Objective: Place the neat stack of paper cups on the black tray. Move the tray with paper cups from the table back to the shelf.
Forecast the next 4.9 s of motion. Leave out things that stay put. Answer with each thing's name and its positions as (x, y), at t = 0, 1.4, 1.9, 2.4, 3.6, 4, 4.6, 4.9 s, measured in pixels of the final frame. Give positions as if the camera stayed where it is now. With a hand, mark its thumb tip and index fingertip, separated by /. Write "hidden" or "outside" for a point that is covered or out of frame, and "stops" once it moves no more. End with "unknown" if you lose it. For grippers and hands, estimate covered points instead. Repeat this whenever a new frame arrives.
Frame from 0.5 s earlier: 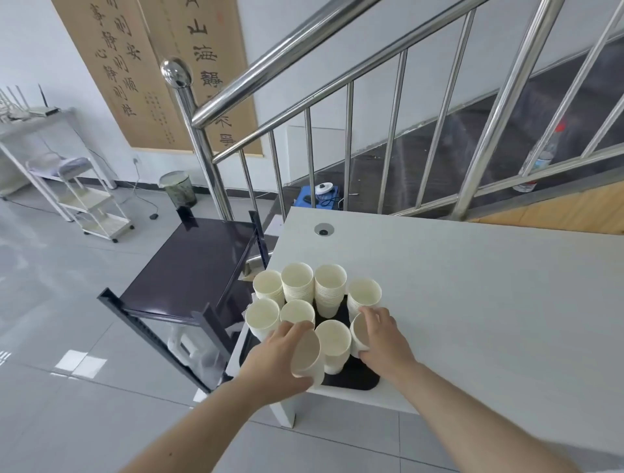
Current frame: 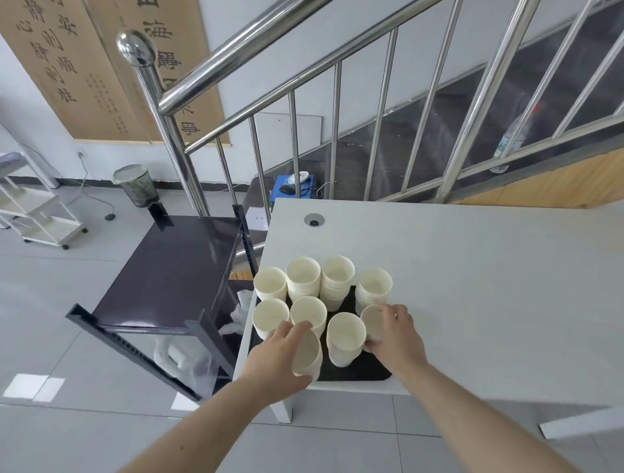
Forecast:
stack of white paper cups: (305, 357) (281, 362) (272, 359) (270, 353) stops
stack of white paper cups: (345, 337) (337, 320) (340, 318) stops
left hand: (311, 372)/(312, 321) (286, 378)/(288, 328) (280, 374)/(275, 320) (278, 364)/(265, 312) (224, 298)/(237, 308) (245, 317)/(247, 322) (255, 335)/(257, 336) (252, 338)/(254, 342)
right hand: (364, 341)/(378, 308) (337, 333)/(332, 292) (311, 343)/(310, 312) (331, 355)/(320, 350) (366, 291)/(370, 285) (413, 306)/(407, 314) (386, 346)/(384, 340) (387, 346)/(388, 340)

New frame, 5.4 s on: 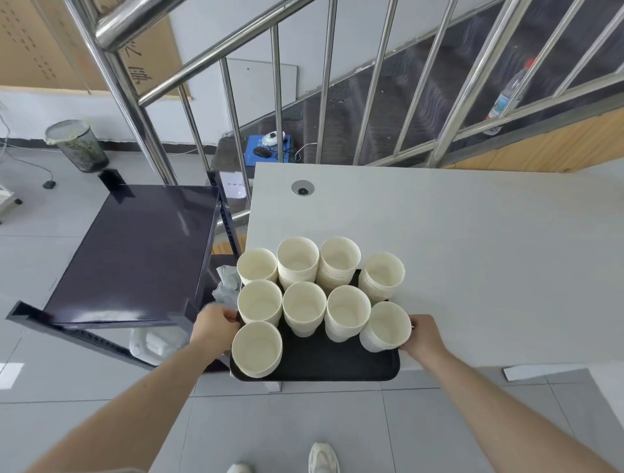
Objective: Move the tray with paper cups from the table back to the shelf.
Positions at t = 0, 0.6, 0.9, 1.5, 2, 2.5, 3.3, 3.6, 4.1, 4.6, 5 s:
stack of white paper cups: (257, 349) (207, 359) (183, 384) (84, 397) (38, 350) (34, 312) (26, 262) (40, 235) (75, 203) (109, 200) (112, 202)
stack of white paper cups: (386, 327) (355, 377) (349, 400) (237, 442) (169, 403) (134, 365) (73, 352) (52, 334) (59, 302) (90, 290) (94, 292)
stack of white paper cups: (347, 312) (314, 345) (303, 364) (202, 390) (147, 354) (123, 321) (85, 301) (76, 286) (91, 260) (119, 255) (122, 257)
black tray: (318, 339) (278, 367) (264, 390) (166, 413) (116, 373) (96, 338) (63, 307) (60, 284) (80, 251) (109, 245) (111, 246)
left hand: (238, 327)/(240, 331) (200, 328)/(199, 333) (181, 347)/(178, 354) (93, 359)/(97, 358) (51, 319)/(44, 324) (50, 287)/(48, 290) (49, 239)/(24, 242) (71, 221)/(38, 217) (99, 191)/(83, 189) (128, 188)/(125, 190) (131, 193)/(117, 191)
right hand: (393, 342)/(395, 339) (371, 391)/(379, 402) (370, 407)/(379, 406) (292, 443)/(289, 449) (225, 422)/(221, 425) (192, 391)/(160, 392) (111, 385)/(98, 387) (81, 369)/(50, 361) (66, 325)/(63, 322) (90, 303)/(80, 294) (93, 304)/(85, 294)

